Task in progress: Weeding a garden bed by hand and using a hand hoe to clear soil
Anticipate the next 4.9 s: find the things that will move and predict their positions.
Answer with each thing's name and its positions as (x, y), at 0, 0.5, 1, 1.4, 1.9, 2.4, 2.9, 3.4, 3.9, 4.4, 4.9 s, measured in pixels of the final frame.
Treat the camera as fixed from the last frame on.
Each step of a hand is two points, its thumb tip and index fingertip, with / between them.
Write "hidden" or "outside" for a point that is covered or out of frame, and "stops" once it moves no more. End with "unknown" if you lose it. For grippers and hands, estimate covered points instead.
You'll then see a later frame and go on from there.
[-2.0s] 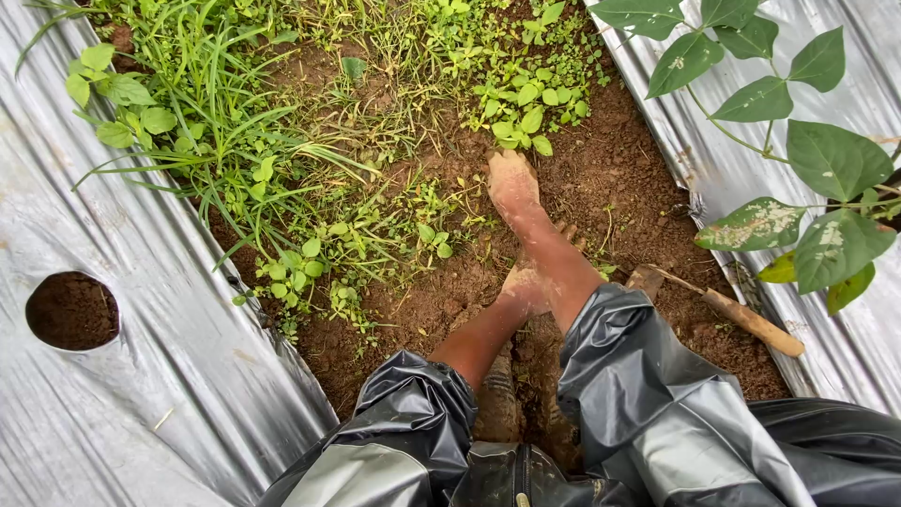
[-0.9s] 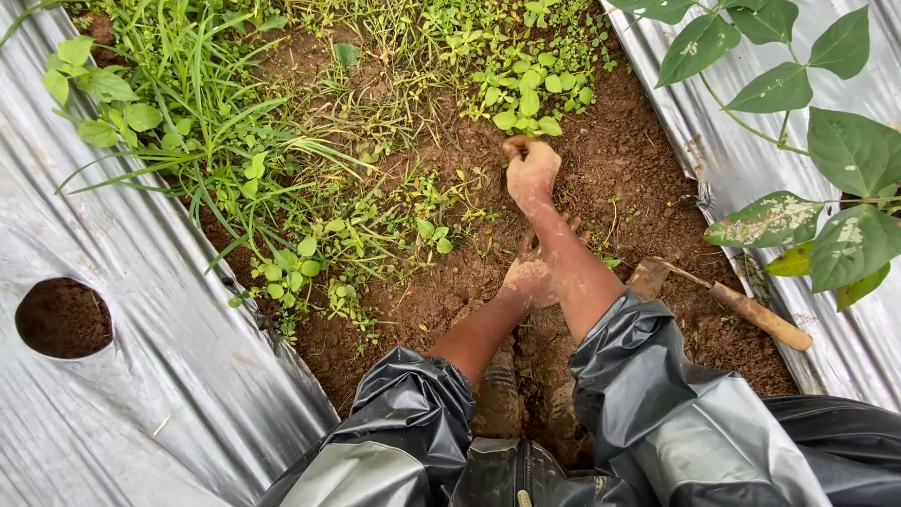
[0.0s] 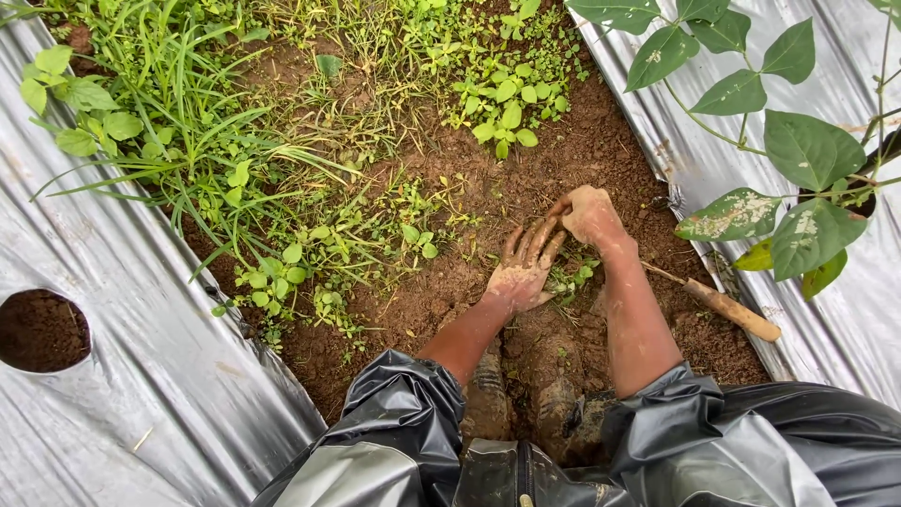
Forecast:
broadleaf weed seedling: (515, 131) (515, 131) (515, 129) (523, 135) (506, 128) (526, 162) (548, 202) (512, 305) stops
left hand: (562, 296)/(563, 235) (563, 293)/(565, 234) (555, 299)/(557, 248) (555, 299)/(558, 246) (557, 282)/(561, 245) (566, 296)/(558, 244) (573, 296)/(556, 225) (557, 290)/(550, 227) (547, 299)/(544, 238) (533, 282)/(520, 258) (529, 294)/(517, 244)
right hand: (551, 217)/(549, 218) (546, 175)/(551, 162) (506, 140)/(504, 135) (518, 152)/(517, 150) (506, 131)/(497, 139) (524, 169)/(512, 185) (586, 258)/(572, 237) (497, 152)/(501, 144) (500, 162)/(511, 161) (509, 218)/(518, 218) (536, 239)/(543, 239)

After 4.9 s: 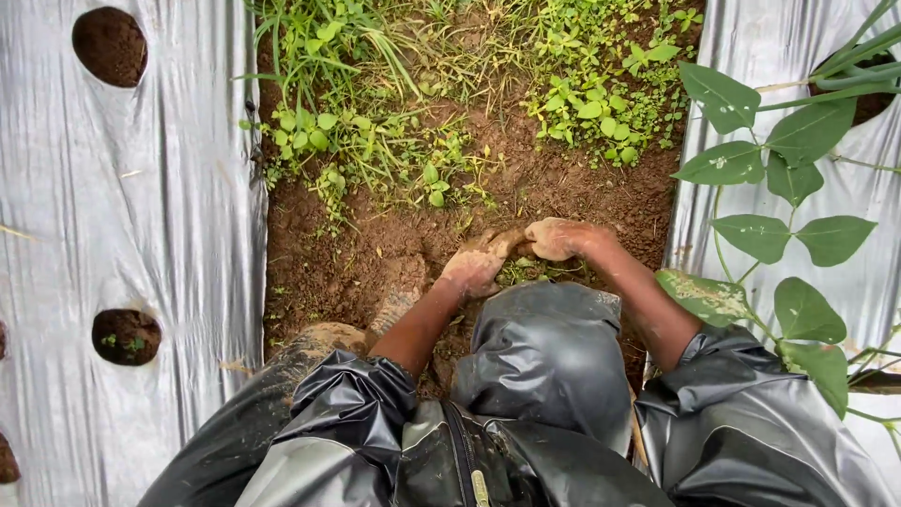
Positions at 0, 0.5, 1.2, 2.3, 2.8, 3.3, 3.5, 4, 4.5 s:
tuft of thin small-leaved weeds: (483, 166) (483, 166) (432, 148) (447, 264) (451, 274) stops
left hand: (493, 290)/(513, 243) (458, 268)/(468, 238) (447, 282)/(445, 236) (442, 301)/(447, 250) (458, 302)/(445, 256) (451, 300)/(443, 257) stops
right hand: (529, 250)/(536, 255) (461, 176)/(483, 188) (462, 132)/(468, 146) (458, 263)/(462, 262) (473, 192)/(488, 191) (485, 174)/(501, 176) (436, 221)/(469, 195) (483, 208)/(490, 207) (479, 221)/(489, 219)

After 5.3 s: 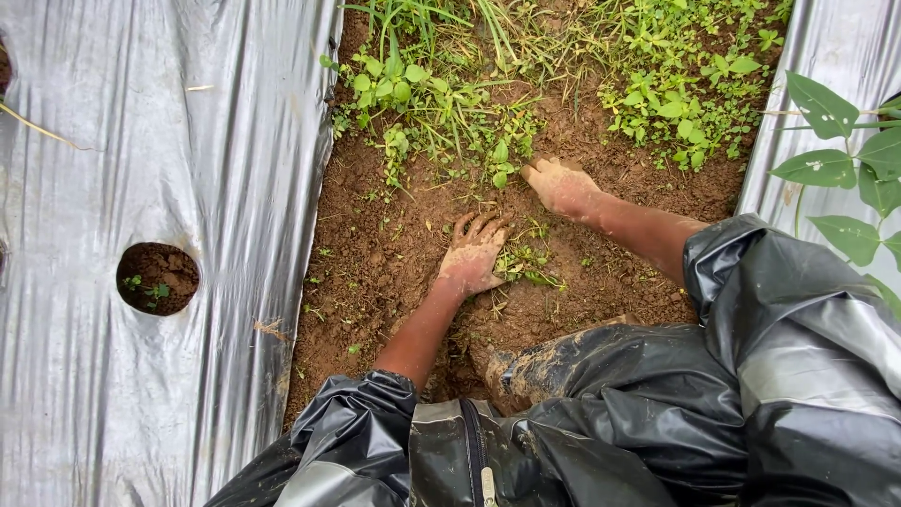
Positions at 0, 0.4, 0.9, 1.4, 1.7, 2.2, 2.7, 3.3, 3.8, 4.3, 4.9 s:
left hand: (504, 284)/(510, 232) (504, 284)/(508, 232) (505, 286)/(509, 232) (506, 286)/(513, 208) (504, 289)/(510, 218) (505, 286)/(506, 219) (502, 285)/(503, 229) stops
right hand: (538, 192)/(529, 179) (543, 189)/(527, 175) (542, 193)/(537, 178) (513, 219)/(514, 215) (511, 198)/(534, 207) (522, 208)/(532, 208) (524, 227)/(530, 233) (540, 222)/(545, 217) (548, 202)/(583, 184) (589, 187)/(597, 180) (574, 205)/(584, 195)

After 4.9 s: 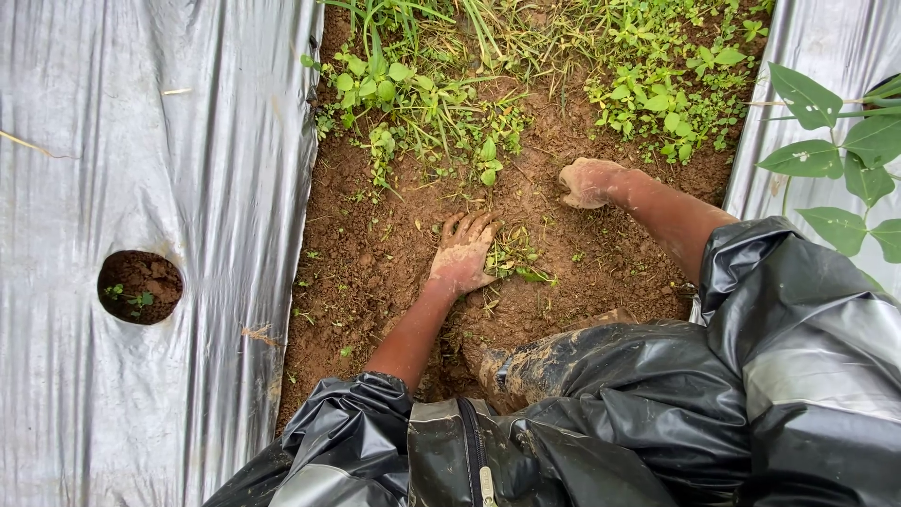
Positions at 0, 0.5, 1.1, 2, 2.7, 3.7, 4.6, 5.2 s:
left hand: (494, 283)/(497, 228) (492, 282)/(496, 228) (496, 285)/(495, 219) (502, 275)/(495, 206) (497, 285)/(495, 226) (498, 285)/(495, 214) (496, 289)/(494, 212) (492, 260)/(492, 219)
right hand: (563, 200)/(572, 189) (539, 233)/(550, 230) (505, 221)/(512, 228) (538, 188)/(537, 188) (551, 177)/(576, 171) (546, 138)/(558, 119) (500, 249)/(503, 248) (491, 111)/(509, 82)

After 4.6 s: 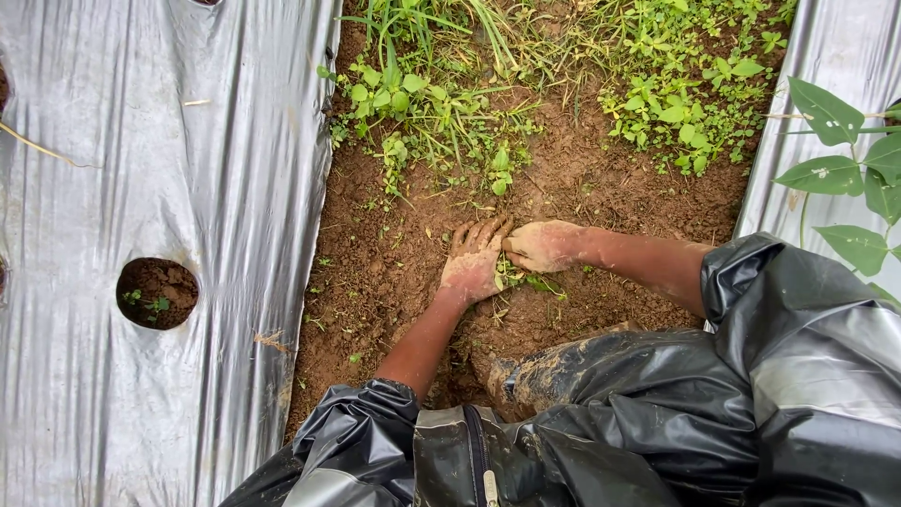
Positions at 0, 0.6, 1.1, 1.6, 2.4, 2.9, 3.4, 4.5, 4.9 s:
left hand: (507, 296)/(506, 219) (503, 266)/(504, 226) (514, 289)/(508, 227) (519, 281)/(507, 226) (504, 268)/(508, 222) (499, 295)/(504, 222) stops
right hand: (512, 256)/(515, 255) (506, 118)/(525, 89) (519, 123)/(521, 119) (536, 156)/(531, 149) (518, 116)/(556, 100) (541, 127)/(550, 131) (530, 121)/(556, 136) (518, 236)/(525, 241) (523, 123)/(565, 143)

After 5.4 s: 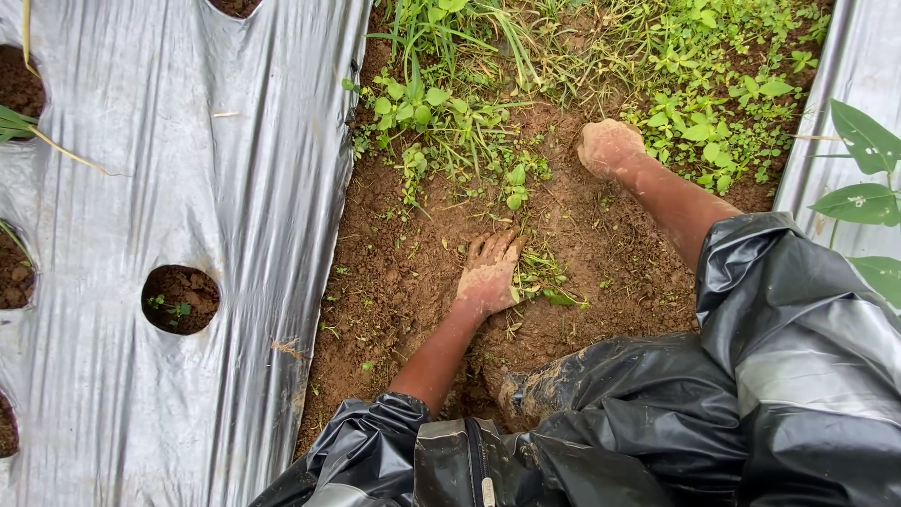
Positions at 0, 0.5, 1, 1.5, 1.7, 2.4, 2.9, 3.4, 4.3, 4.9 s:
right hand: (579, 146)/(591, 147) (546, 142)/(575, 148) (591, 128)/(602, 137) (578, 127)/(581, 109) (596, 141)/(582, 127) (546, 217)/(542, 215) (544, 187)/(558, 199) (526, 150)/(550, 131) (498, 150)/(530, 148) (505, 173)/(512, 182)

